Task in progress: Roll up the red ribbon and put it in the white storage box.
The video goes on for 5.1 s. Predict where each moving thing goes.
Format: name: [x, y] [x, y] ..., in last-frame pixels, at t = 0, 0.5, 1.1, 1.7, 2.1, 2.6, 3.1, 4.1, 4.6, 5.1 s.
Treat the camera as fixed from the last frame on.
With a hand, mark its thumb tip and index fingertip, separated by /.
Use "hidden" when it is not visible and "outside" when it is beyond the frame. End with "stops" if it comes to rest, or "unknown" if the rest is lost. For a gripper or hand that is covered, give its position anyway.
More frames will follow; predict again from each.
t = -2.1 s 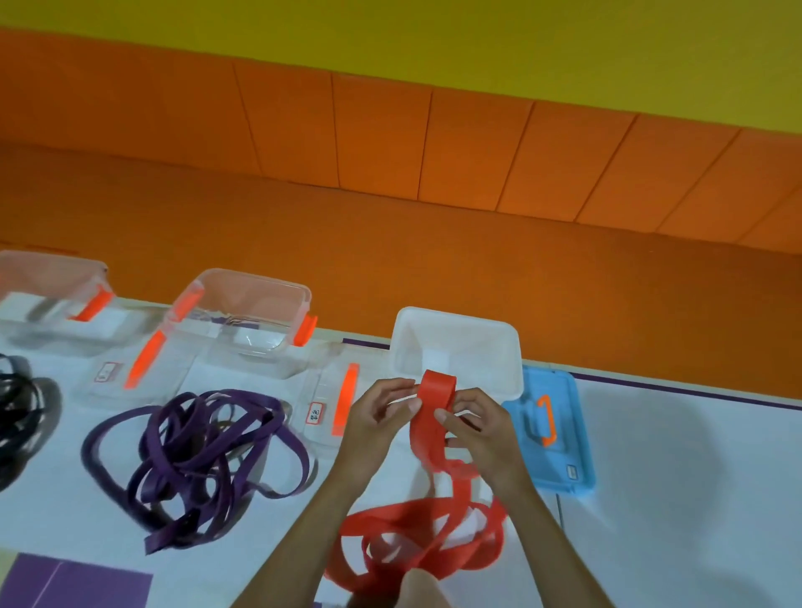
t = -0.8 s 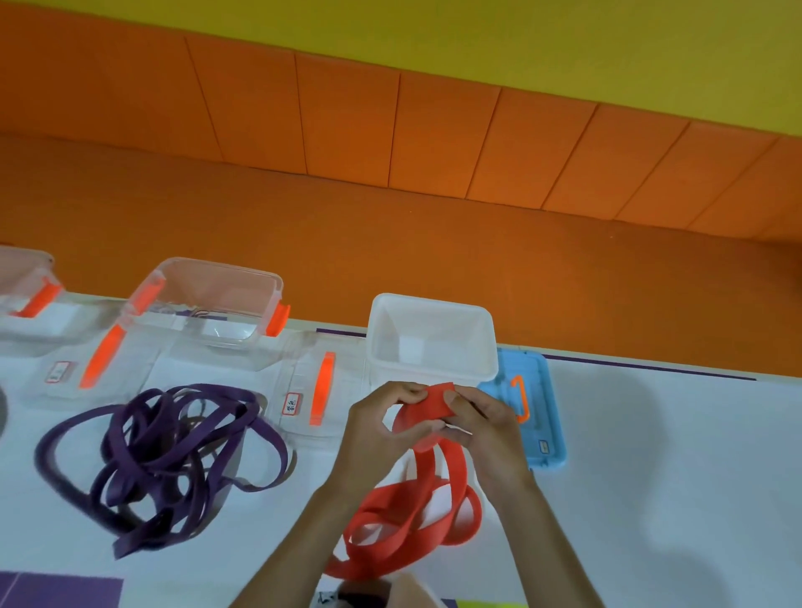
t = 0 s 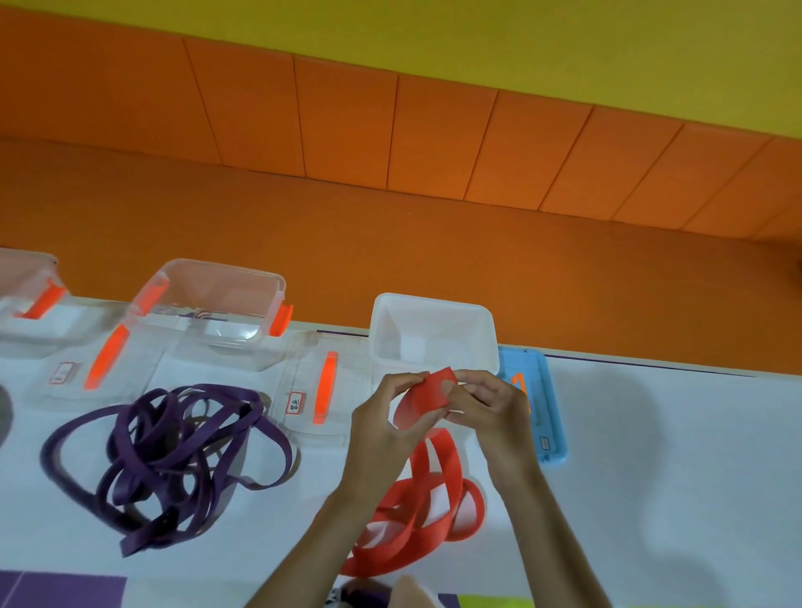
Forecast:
red ribbon: [421, 464] [435, 479] [445, 472] [443, 466] [437, 450] [426, 450] [425, 451] [444, 453] [435, 457] [430, 447]
left hand: [445, 406]/[424, 375] [446, 401]/[422, 374] [456, 409]/[450, 376] [447, 404]/[444, 379] [451, 373]/[445, 345] [440, 357]/[448, 327] [451, 368]/[466, 337] [464, 381]/[464, 349] [461, 392]/[466, 365] [472, 392]/[463, 350]
right hand: [444, 382]/[448, 375] [442, 395]/[442, 395] [456, 383]/[438, 386] [447, 390]/[448, 366] [473, 353]/[450, 349] [454, 361]/[436, 356] [460, 360]/[454, 350] [485, 378]/[474, 357] [467, 392]/[461, 367] [475, 380]/[480, 347]

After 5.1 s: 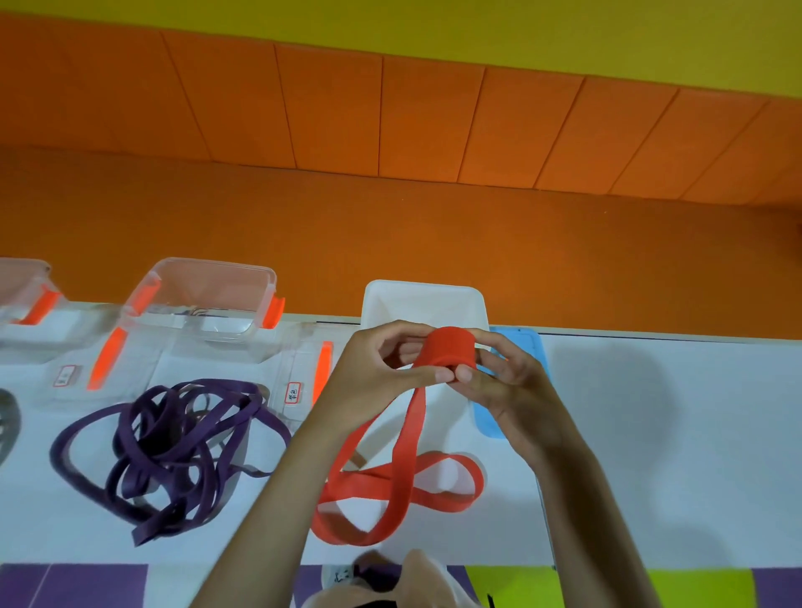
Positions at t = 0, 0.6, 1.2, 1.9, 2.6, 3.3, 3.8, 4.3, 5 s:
red ribbon: [411, 426] [418, 407] [452, 399] [490, 413] [468, 412] [381, 414] [403, 420] [442, 408] [413, 394]
left hand: [451, 372]/[441, 332] [459, 366]/[449, 323] [488, 357]/[479, 314] [496, 381]/[495, 348] [492, 370]/[489, 341] [404, 381]/[406, 345] [442, 386]/[425, 344] [466, 373]/[461, 333] [442, 356]/[424, 328]
right hand: [452, 360]/[457, 328] [461, 367]/[466, 332] [483, 364]/[482, 329] [516, 387]/[509, 349] [500, 375]/[497, 340] [419, 387]/[421, 365] [457, 399]/[461, 357] [480, 381]/[476, 343] [443, 367]/[445, 325]

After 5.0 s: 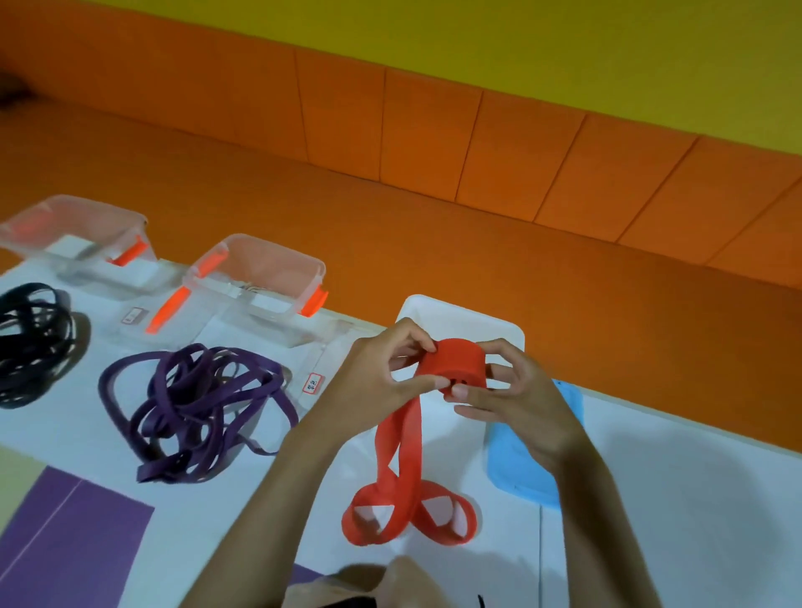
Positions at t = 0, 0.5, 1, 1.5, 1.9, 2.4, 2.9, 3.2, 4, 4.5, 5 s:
red ribbon: [411, 407] [401, 402] [401, 401] [387, 359] [390, 361] [470, 358] [515, 382] [543, 386] [473, 371] [424, 374] [411, 389]
left hand: [451, 377]/[438, 343] [424, 371]/[430, 326] [418, 368]/[431, 322] [383, 333]/[394, 292] [397, 329]/[403, 302] [470, 348]/[466, 307] [502, 376]/[506, 337] [536, 377]/[527, 337] [460, 380]/[459, 334] [401, 377]/[404, 332] [383, 369]/[383, 336]
right hand: [448, 388]/[463, 346] [440, 370]/[453, 338] [435, 385]/[451, 364] [427, 339]/[447, 325] [406, 358]/[423, 328] [494, 377]/[501, 347] [552, 374]/[545, 363] [561, 393]/[557, 357] [512, 351]/[499, 348] [458, 388]/[467, 348] [430, 424]/[438, 376]

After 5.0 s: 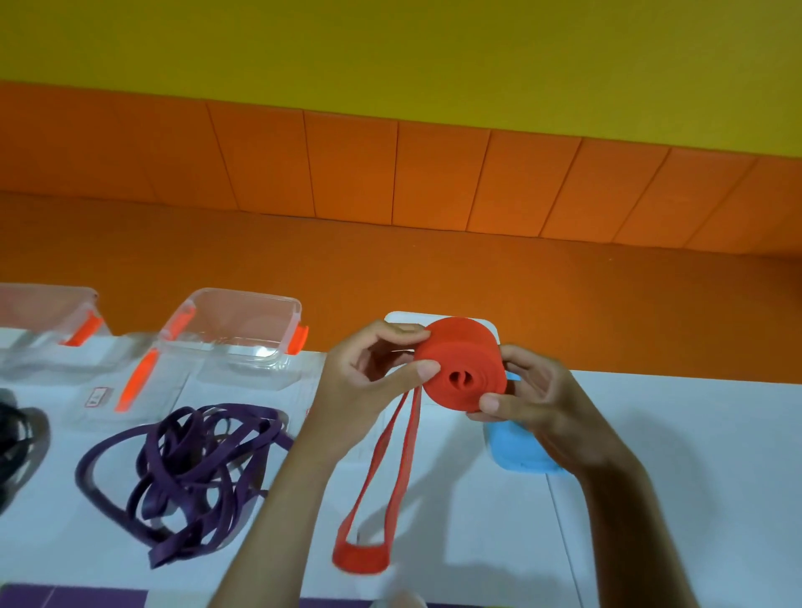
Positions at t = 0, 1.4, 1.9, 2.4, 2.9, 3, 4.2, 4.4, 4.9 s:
red ribbon: [454, 372] [547, 357] [558, 342] [486, 346] [435, 350] [433, 348] [502, 359] [521, 360] [563, 363]
left hand: [431, 359]/[424, 333] [539, 358]/[534, 317] [554, 345]/[544, 302] [469, 355]/[467, 316] [419, 351]/[418, 311] [417, 348]/[416, 307] [492, 351]/[482, 320] [509, 360]/[502, 321] [546, 374]/[539, 333]
right hand: [476, 397]/[466, 361] [570, 359]/[559, 338] [572, 353]/[547, 330] [509, 347]/[501, 322] [451, 359]/[446, 323] [447, 361]/[444, 325] [507, 385]/[510, 344] [529, 384]/[520, 348] [583, 376]/[566, 346]

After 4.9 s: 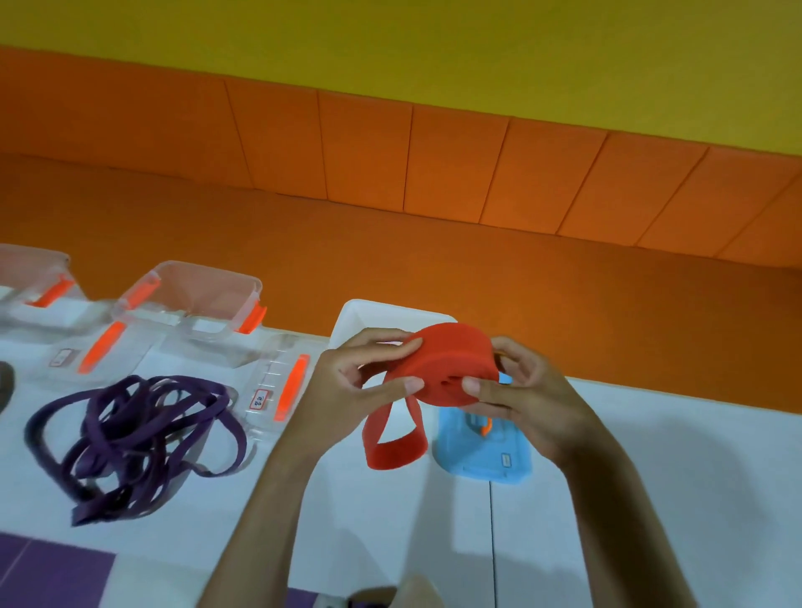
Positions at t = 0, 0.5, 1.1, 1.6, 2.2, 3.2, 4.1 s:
red ribbon: [444, 369] [403, 341] [326, 363] [316, 348] [369, 378] [458, 372] [353, 353]
left hand: [421, 378]/[420, 333] [380, 343]/[364, 291] [312, 360]/[311, 321] [289, 345]/[292, 316] [357, 369]/[349, 349] [426, 369]/[416, 338] [317, 349]/[311, 335]
right hand: [457, 384]/[460, 350] [419, 354]/[419, 326] [334, 371]/[356, 336] [335, 352]/[344, 329] [397, 386]/[410, 343] [474, 388]/[468, 362] [369, 365]/[378, 360]

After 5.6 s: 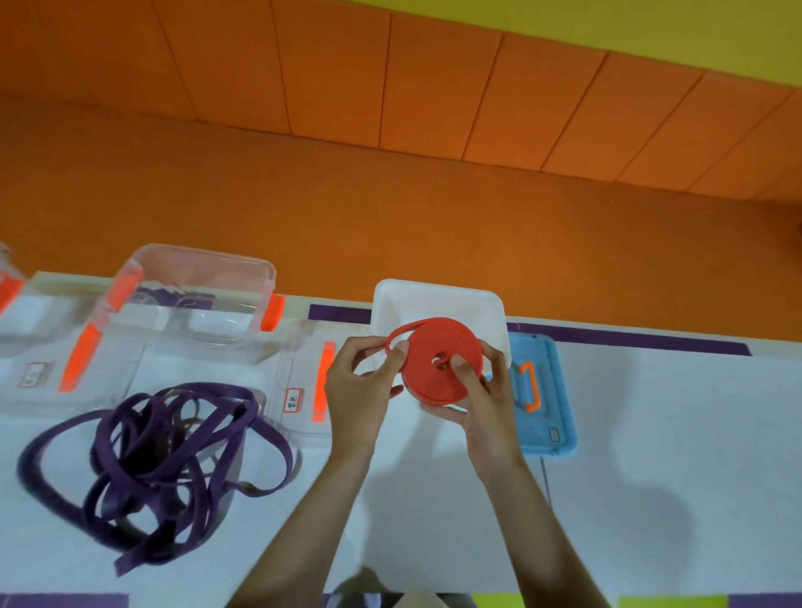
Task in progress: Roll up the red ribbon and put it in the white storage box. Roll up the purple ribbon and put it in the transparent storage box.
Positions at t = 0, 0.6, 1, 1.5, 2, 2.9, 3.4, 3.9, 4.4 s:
red ribbon: [440, 361] [443, 325] [433, 340] [429, 338] stops
left hand: [403, 344]/[388, 339] [431, 317]/[421, 308] [423, 332]/[413, 325] [416, 330]/[410, 320] [407, 343]/[412, 337] [224, 517]/[235, 512] [84, 462]/[101, 444] [113, 459]/[99, 461] [65, 477]/[66, 482]
right hand: [449, 357]/[467, 340] [459, 324]/[459, 325] [446, 339]/[444, 346] [445, 334]/[446, 343] [462, 353]/[458, 343] [329, 479]/[327, 469] [192, 455]/[188, 430] [161, 453]/[162, 437] [119, 443]/[139, 435]

